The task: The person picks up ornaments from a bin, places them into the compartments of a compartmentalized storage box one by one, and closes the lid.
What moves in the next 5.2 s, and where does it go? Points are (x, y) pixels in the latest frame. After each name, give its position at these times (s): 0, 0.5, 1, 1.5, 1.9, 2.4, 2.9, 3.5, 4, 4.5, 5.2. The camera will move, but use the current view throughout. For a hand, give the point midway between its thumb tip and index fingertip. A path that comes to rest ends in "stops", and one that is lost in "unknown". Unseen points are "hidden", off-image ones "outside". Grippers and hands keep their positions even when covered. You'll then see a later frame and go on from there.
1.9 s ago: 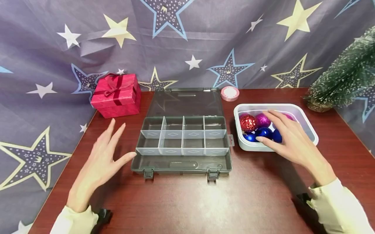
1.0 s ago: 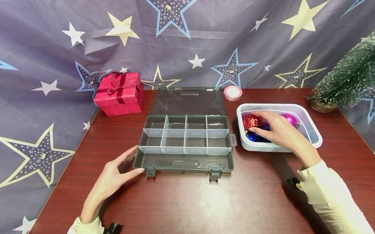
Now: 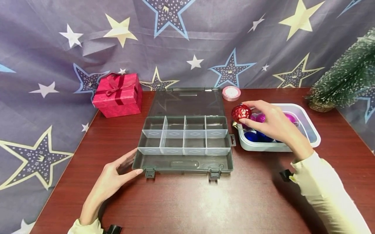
red textured ornament: (241, 114) (227, 113) (221, 115) (217, 125) stops
blue glitter ornament: (283, 136) (283, 136) (283, 136) (283, 136) (283, 136) (283, 136) (285, 135) (284, 134) (273, 125) (259, 116) (230, 113)
right hand: (238, 114) (224, 112) (217, 114) (233, 111) (260, 115) (278, 124) (280, 130) (279, 129) (270, 123) (256, 113) (228, 109)

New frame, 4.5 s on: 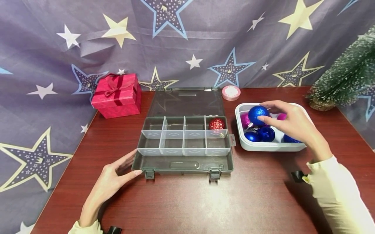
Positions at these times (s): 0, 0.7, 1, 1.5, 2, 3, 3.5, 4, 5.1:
blue glitter ornament: (258, 116) (230, 113) (219, 112) (206, 114) (196, 126) stops
glossy dark blue ornament: (266, 135) (266, 135) (266, 135) (266, 135) (266, 135) (266, 135) (266, 135) (266, 134) (266, 127)
right hand: (255, 112) (227, 109) (215, 109) (202, 112) (200, 111) (247, 115) (263, 126) (263, 132) (262, 125)

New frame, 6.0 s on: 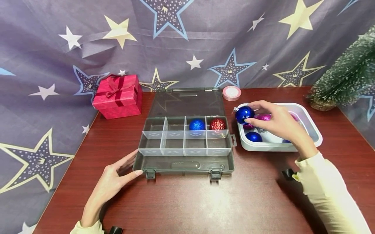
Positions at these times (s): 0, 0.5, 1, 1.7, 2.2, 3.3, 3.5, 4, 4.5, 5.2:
glossy dark blue ornament: (244, 115) (225, 114) (209, 115) (187, 115) (179, 116) (176, 127) stops
right hand: (243, 114) (223, 113) (207, 113) (185, 113) (177, 114) (204, 111) (217, 110) (245, 110) (264, 117) (259, 119)

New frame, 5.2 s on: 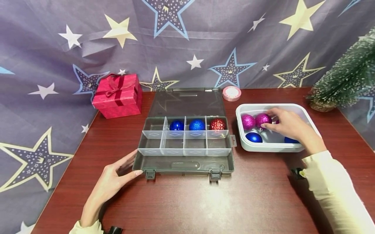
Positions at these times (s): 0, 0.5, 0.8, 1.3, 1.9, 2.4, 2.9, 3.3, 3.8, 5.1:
magenta glitter ornament: (264, 121) (264, 122) (266, 122) (264, 119) (246, 114) (230, 112) (210, 111) (195, 113) (181, 113) (155, 125)
right hand: (259, 120) (258, 121) (259, 120) (258, 118) (243, 113) (226, 111) (206, 111) (191, 112) (177, 112) (154, 113)

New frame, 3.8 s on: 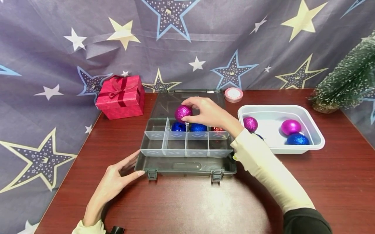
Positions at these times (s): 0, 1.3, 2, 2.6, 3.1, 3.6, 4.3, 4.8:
magenta glitter ornament: (183, 114) (158, 126) stops
right hand: (179, 113) (156, 114) (187, 110) (224, 109) (243, 114) (249, 119) (244, 122) (246, 121)

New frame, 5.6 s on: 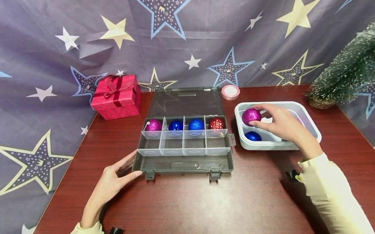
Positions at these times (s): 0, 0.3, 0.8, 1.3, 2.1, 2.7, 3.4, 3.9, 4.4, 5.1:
magenta glitter ornament: (251, 117) (249, 118) (239, 118) (226, 124) (216, 141) stops
satin blue ornament: (253, 136) (253, 136) (253, 136) (253, 136) (253, 136) (253, 136) (253, 136) (253, 136) (252, 135) (251, 123)
right hand: (247, 116) (245, 117) (235, 118) (221, 123) (214, 127) (235, 121) (250, 129) (248, 132) (247, 135) (249, 122)

